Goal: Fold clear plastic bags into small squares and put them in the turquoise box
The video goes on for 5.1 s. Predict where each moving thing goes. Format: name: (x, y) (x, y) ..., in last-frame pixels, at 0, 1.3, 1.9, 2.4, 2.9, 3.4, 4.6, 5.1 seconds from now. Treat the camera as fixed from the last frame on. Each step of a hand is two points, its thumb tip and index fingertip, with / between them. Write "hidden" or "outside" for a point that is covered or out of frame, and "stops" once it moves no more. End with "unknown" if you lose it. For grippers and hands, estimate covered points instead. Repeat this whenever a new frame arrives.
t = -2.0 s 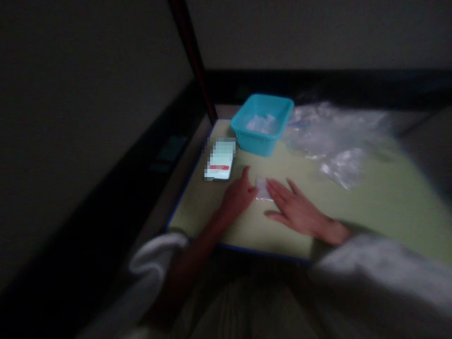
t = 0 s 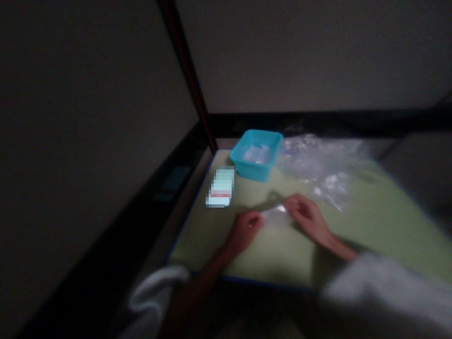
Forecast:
small folded clear plastic bag: (275, 216) (292, 195) (302, 176) (278, 197) (277, 199) (257, 157) stops
turquoise plastic box: (256, 154) (256, 154) (281, 192) (298, 207) (297, 207) (287, 199) (257, 157) (257, 156)
large clear plastic bag: hidden hidden hidden hidden hidden hidden (334, 159) (322, 188)
left hand: (263, 220)/(264, 228) (248, 167)/(246, 168) (265, 212)/(263, 207) (277, 224)/(277, 219) (275, 224)/(274, 217) (269, 218)/(269, 214) (249, 167)/(249, 170) (257, 185)/(257, 183)
right hand: (286, 207)/(287, 209) (300, 196)/(305, 197) (321, 173)/(329, 176) (295, 186)/(287, 186) (297, 198)/(285, 199) (310, 191)/(296, 193) (356, 166)/(352, 166) unknown

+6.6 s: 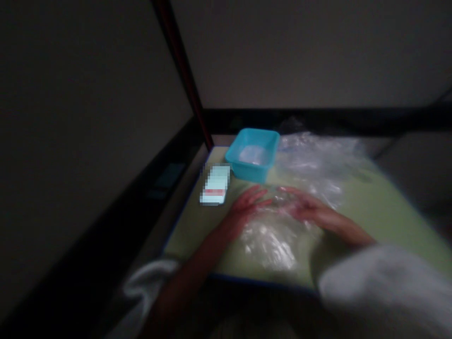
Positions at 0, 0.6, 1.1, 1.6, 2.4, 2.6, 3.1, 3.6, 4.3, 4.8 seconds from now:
large clear plastic bag: (274, 231) (282, 216) (286, 218) (286, 217) (282, 213) (282, 214) (283, 218) (284, 233) (277, 235) (274, 235)
left hand: (258, 206)/(260, 188) (262, 217)/(255, 197) (251, 216)/(250, 194) (287, 244)/(293, 226) (282, 246)/(283, 218) (277, 250)/(279, 219) (271, 249)/(274, 225) (294, 256)/(294, 224) (254, 209)/(258, 198) (247, 198)/(247, 202)
right hand: (290, 215)/(278, 191) (297, 208)/(292, 194) (330, 206)/(321, 193) (314, 214)/(321, 215) (318, 226)/(308, 214) (318, 225)/(312, 215) (323, 237)/(315, 225) (307, 203)/(305, 203) (290, 201)/(290, 195) (294, 211)/(300, 215)

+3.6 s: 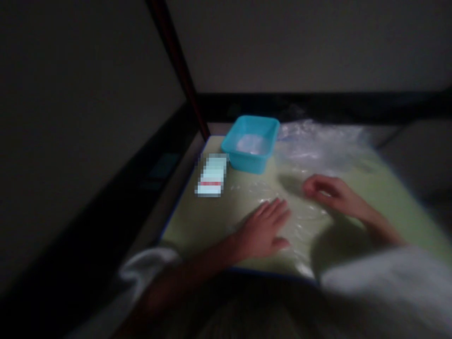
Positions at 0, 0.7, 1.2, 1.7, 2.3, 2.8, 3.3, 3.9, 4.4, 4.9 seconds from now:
large clear plastic bag: (281, 224) (274, 226) (271, 226) (275, 220) (283, 184) (272, 207) (279, 207) (275, 207) (273, 208) (280, 214)
left hand: (290, 246)/(292, 215) (252, 200)/(255, 189) (244, 189)/(245, 193) (245, 189)/(242, 194) (234, 199)/(235, 200) (232, 238)/(237, 220) (275, 181)/(280, 171) (248, 218)/(254, 211) (241, 230)/(247, 213) (268, 247)/(268, 223)
right hand: (306, 195)/(304, 195) (289, 193)/(288, 186) (292, 202)/(298, 206) (305, 197)/(307, 202) (332, 198)/(323, 199) (305, 220)/(303, 224) (305, 185)/(301, 187) (281, 211)/(277, 203) (287, 214)/(277, 205) (281, 243)/(268, 221)

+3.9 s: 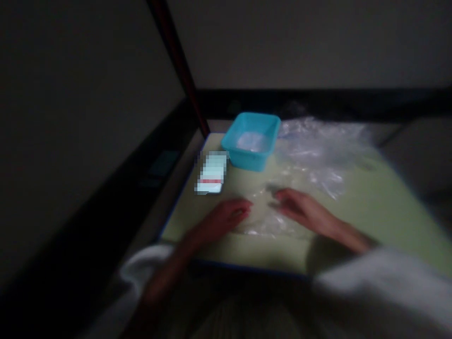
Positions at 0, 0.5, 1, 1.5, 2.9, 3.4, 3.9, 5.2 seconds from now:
large clear plastic bag: (275, 205) (273, 206) (280, 212) (279, 213) (276, 220) (275, 220) (274, 220) (269, 218)
left hand: (248, 216)/(254, 209) (241, 228)/(247, 211) (268, 245)/(268, 221) (270, 249)/(269, 224) (267, 236)/(265, 210) (266, 236)/(265, 210) (261, 226)/(262, 200) (270, 251)/(276, 230)
right hand: (281, 209)/(277, 201) (287, 212)/(277, 203) (281, 240)/(268, 219) (271, 241)/(265, 216) (284, 223)/(280, 194) (280, 199)/(276, 184) (287, 213)/(279, 209) (264, 199)/(254, 188)

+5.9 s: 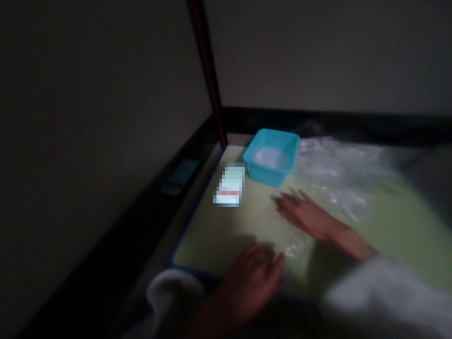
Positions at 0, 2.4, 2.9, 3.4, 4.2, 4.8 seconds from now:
large clear plastic bag: (286, 238) (284, 222) (286, 221) (290, 210) (289, 219) (288, 219)
left hand: (281, 284)/(285, 261) (267, 245)/(278, 239) (262, 235)/(271, 229) (265, 216)/(265, 223) (265, 229)/(260, 209) (260, 224)/(256, 202)

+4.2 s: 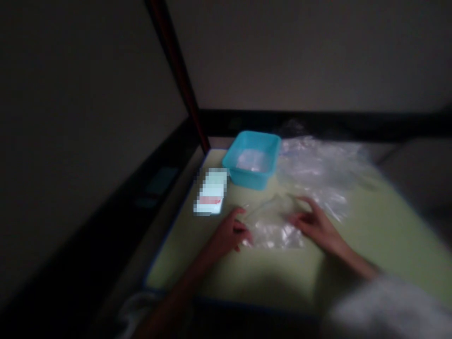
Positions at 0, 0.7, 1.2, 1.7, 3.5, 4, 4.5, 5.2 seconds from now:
small black plug: hidden hidden hidden hidden hidden hidden (198, 230) (208, 223)
left hand: (251, 236)/(246, 215) (245, 231)/(242, 208) (280, 246)/(276, 214) (297, 281)/(301, 243) unknown
right hand: (290, 220)/(296, 201) (304, 216)/(299, 204) (278, 253)/(281, 216) (291, 204)/(291, 197) (292, 202)/(287, 189) (289, 204)/(284, 191) (235, 201)/(226, 190) (212, 177)/(216, 172)

